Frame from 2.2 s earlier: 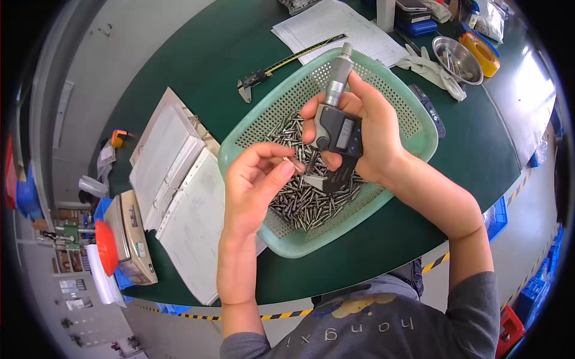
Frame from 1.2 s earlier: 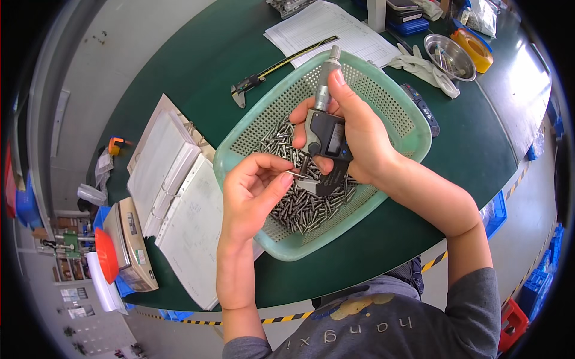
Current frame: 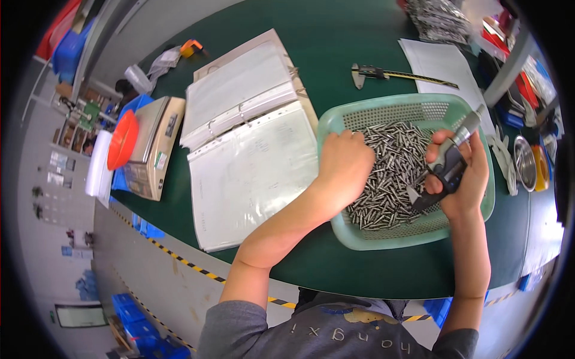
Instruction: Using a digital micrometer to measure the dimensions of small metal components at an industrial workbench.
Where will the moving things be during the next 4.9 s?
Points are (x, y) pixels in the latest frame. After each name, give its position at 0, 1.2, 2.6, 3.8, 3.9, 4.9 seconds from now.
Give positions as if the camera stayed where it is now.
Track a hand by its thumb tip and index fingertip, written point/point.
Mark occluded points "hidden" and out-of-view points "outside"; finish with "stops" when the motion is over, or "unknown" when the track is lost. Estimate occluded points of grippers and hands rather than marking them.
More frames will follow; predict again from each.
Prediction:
left hand: (353, 165)/(356, 162) (396, 182)/(406, 171) (353, 168)/(352, 164) (395, 183)/(396, 168) (395, 183)/(397, 169) (394, 176)/(395, 165)

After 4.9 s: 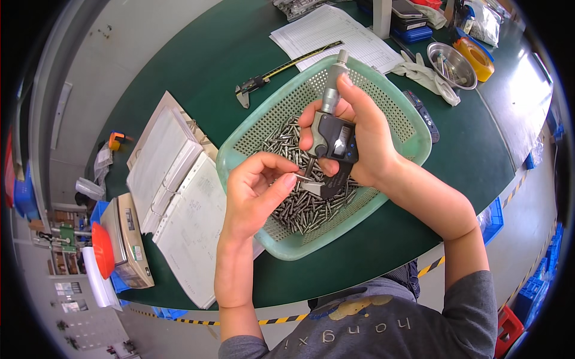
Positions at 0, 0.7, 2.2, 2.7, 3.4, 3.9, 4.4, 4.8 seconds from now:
small metal pin: hidden hidden hidden hidden hidden (289, 169) (300, 176) (301, 179)
left hand: (292, 178)/(291, 166) (295, 178)/(295, 167) (299, 188)/(291, 179) (294, 185)/(289, 177) (277, 188)/(275, 178) (286, 176)/(286, 169) (293, 179)/(297, 163) (292, 181)/(290, 170)
right hand: (347, 74)/(306, 122) (345, 75)/(304, 121) (337, 80)/(302, 130) (337, 82)/(301, 128) (337, 79)/(303, 129) (340, 84)/(301, 127) (349, 77)/(305, 120) (344, 75)/(304, 125)

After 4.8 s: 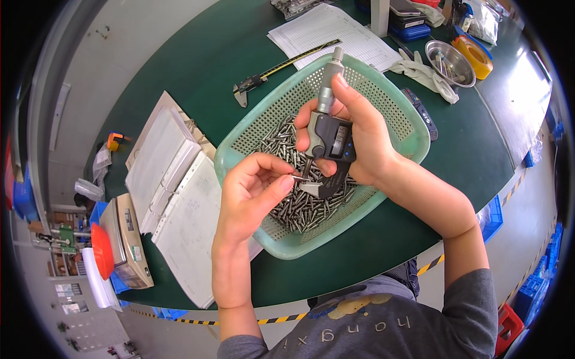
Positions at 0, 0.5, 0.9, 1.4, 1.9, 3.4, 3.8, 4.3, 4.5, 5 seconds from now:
small metal pin: hidden hidden hidden hidden (270, 197) (300, 179) (306, 181) hidden hidden hidden
left hand: (290, 180)/(288, 169) (294, 180)/(292, 168) (293, 180)/(289, 166) (270, 197)/(269, 193) (263, 199)/(264, 196) (293, 182)/(290, 172) (298, 182)/(294, 173) (279, 187)/(278, 174) (276, 191)/(274, 185) (281, 185)/(275, 183)

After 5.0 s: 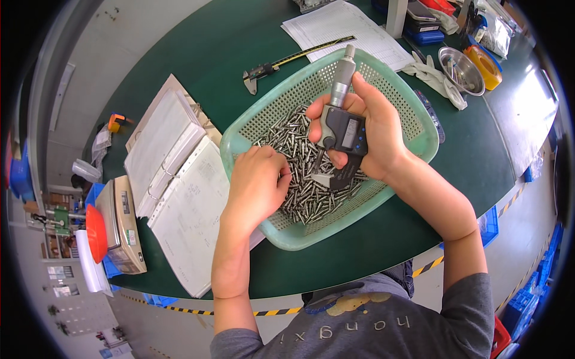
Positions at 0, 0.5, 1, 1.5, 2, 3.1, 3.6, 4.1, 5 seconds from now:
digital micrometer: (343, 131) (340, 135) (343, 133) (337, 132) (338, 135) (355, 98) (349, 127) (382, 108) (357, 103)
small metal pin: hidden (313, 175) (318, 175) (314, 174) (315, 176) hidden hidden hidden (302, 126)
left hand: (286, 174)/(281, 172) (304, 171)/(303, 168) (307, 173)/(306, 167) (306, 172)/(301, 164) (307, 176)/(304, 167) (328, 138)/(323, 130) (295, 113)/(312, 111) (243, 93)/(261, 87) (296, 125)/(302, 121)
right hand: (357, 71)/(313, 111) (349, 79)/(311, 119) (352, 71)/(313, 118) (352, 72)/(312, 113) (346, 71)/(312, 118) (358, 50)/(331, 77) (352, 88)/(310, 85) (386, 72)/(338, 75) (380, 53)/(328, 82)

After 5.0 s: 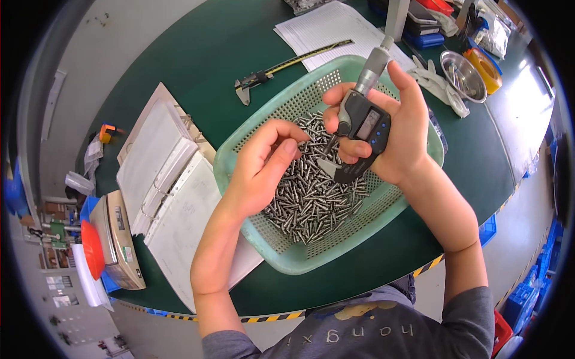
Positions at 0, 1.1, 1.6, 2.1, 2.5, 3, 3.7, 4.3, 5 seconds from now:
digital micrometer: (363, 121) (357, 137) stops
small metal pin: (302, 144) (315, 173) (319, 174) hidden hidden hidden hidden hidden hidden
left hand: (296, 144)/(301, 138) (310, 177)/(309, 161) (310, 178)/(309, 166) (279, 162)/(277, 146) (273, 160)/(272, 161) (302, 159)/(305, 151) (311, 173)/(318, 156) (307, 168)/(315, 147) (309, 175)/(314, 151)
right hand: (388, 65)/(332, 98) (373, 68)/(322, 126) (374, 70)/(323, 119) (370, 68)/(320, 123) (365, 77)/(318, 124) (373, 76)/(324, 118) (373, 76)/(325, 118) (368, 67)/(325, 124) (372, 72)/(323, 120)

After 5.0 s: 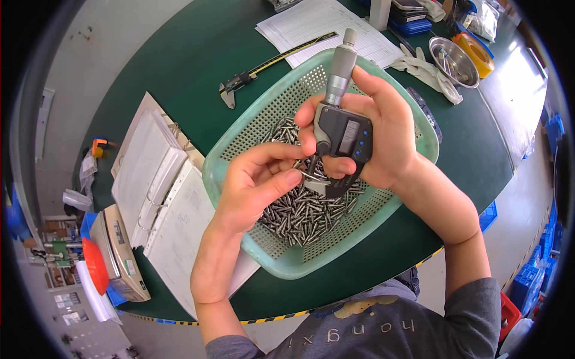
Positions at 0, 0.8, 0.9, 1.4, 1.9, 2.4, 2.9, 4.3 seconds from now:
small metal pin: (310, 176) (302, 168) (302, 168) (305, 171) (309, 175) hidden hidden hidden
left hand: (298, 177)/(302, 151) (296, 171)/(295, 156) (298, 173)/(296, 157) (300, 175)/(298, 159) (298, 176)/(296, 160) (272, 163)/(270, 151) (254, 170)/(256, 163) (297, 181)/(297, 166)

